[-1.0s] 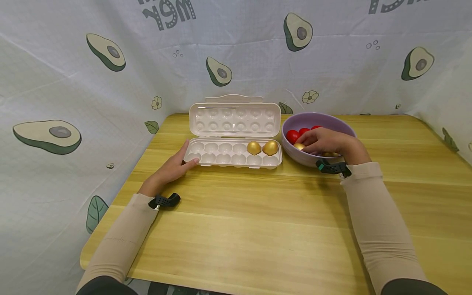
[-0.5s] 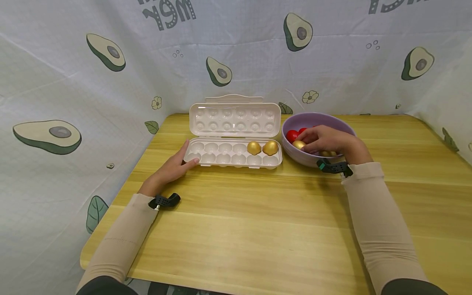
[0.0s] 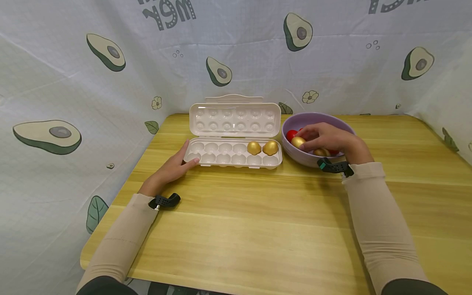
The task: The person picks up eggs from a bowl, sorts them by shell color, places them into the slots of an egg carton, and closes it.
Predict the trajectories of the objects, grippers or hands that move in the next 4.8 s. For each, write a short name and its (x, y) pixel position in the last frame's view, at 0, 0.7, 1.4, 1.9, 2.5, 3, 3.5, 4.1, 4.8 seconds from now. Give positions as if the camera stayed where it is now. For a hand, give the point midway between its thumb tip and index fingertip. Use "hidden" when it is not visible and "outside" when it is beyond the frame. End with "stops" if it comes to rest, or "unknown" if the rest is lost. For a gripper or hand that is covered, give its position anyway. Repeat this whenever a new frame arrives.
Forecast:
gold egg: (299, 143) (298, 139) (295, 135) (286, 133) (270, 130) (263, 127) (252, 127) (237, 132) (237, 134)
right hand: (308, 143) (308, 141) (304, 135) (295, 131) (280, 129) (270, 126) (260, 124) (244, 131) (244, 133)

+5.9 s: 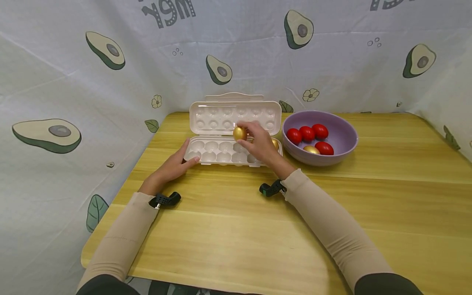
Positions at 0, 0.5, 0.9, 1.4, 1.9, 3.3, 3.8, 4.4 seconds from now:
gold egg: (240, 134) (239, 139) (239, 142) (239, 144) stops
right hand: (246, 132) (245, 138) (244, 140) (245, 144) (243, 144) (260, 125) (280, 119) (299, 126)

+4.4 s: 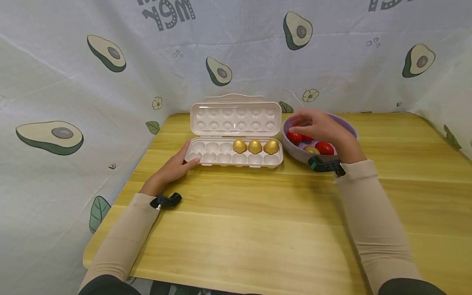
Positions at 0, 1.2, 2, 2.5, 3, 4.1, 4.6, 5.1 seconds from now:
gold egg: (311, 151) (311, 151) (310, 150) (305, 149) (305, 148) (302, 144) (299, 138) (299, 133)
right hand: (299, 126) (317, 143) (314, 148) (312, 150) (312, 152) (310, 146) (307, 140) (306, 134)

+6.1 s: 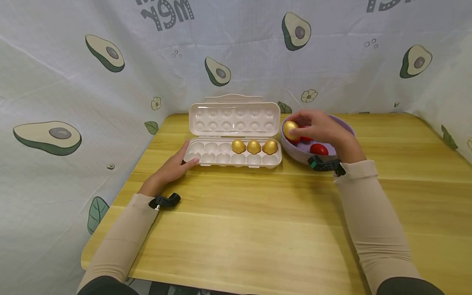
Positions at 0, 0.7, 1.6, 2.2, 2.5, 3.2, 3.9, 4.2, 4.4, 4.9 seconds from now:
gold egg: (291, 129) (278, 127) (262, 127) (243, 128) (237, 127) (226, 134) (226, 137) (225, 141) stops
right hand: (298, 128) (285, 126) (267, 125) (250, 126) (243, 124) (232, 132) (231, 136) (230, 139) stops

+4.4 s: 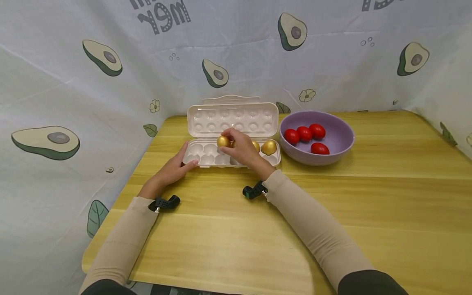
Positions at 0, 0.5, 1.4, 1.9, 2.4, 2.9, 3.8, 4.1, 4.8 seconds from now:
right hand: (229, 142) (229, 144) (229, 145) (228, 145) (229, 145) (230, 143) (249, 120) (263, 115) (292, 106)

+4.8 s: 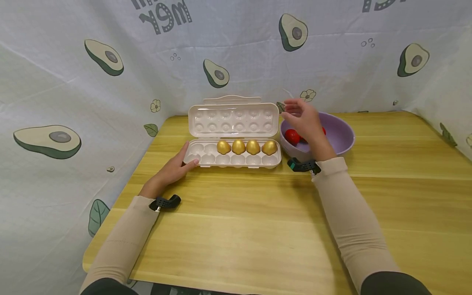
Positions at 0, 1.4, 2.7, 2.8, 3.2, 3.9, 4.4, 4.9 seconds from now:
right hand: (293, 107) (297, 121) (298, 129) (298, 130) (299, 136) (300, 144) stops

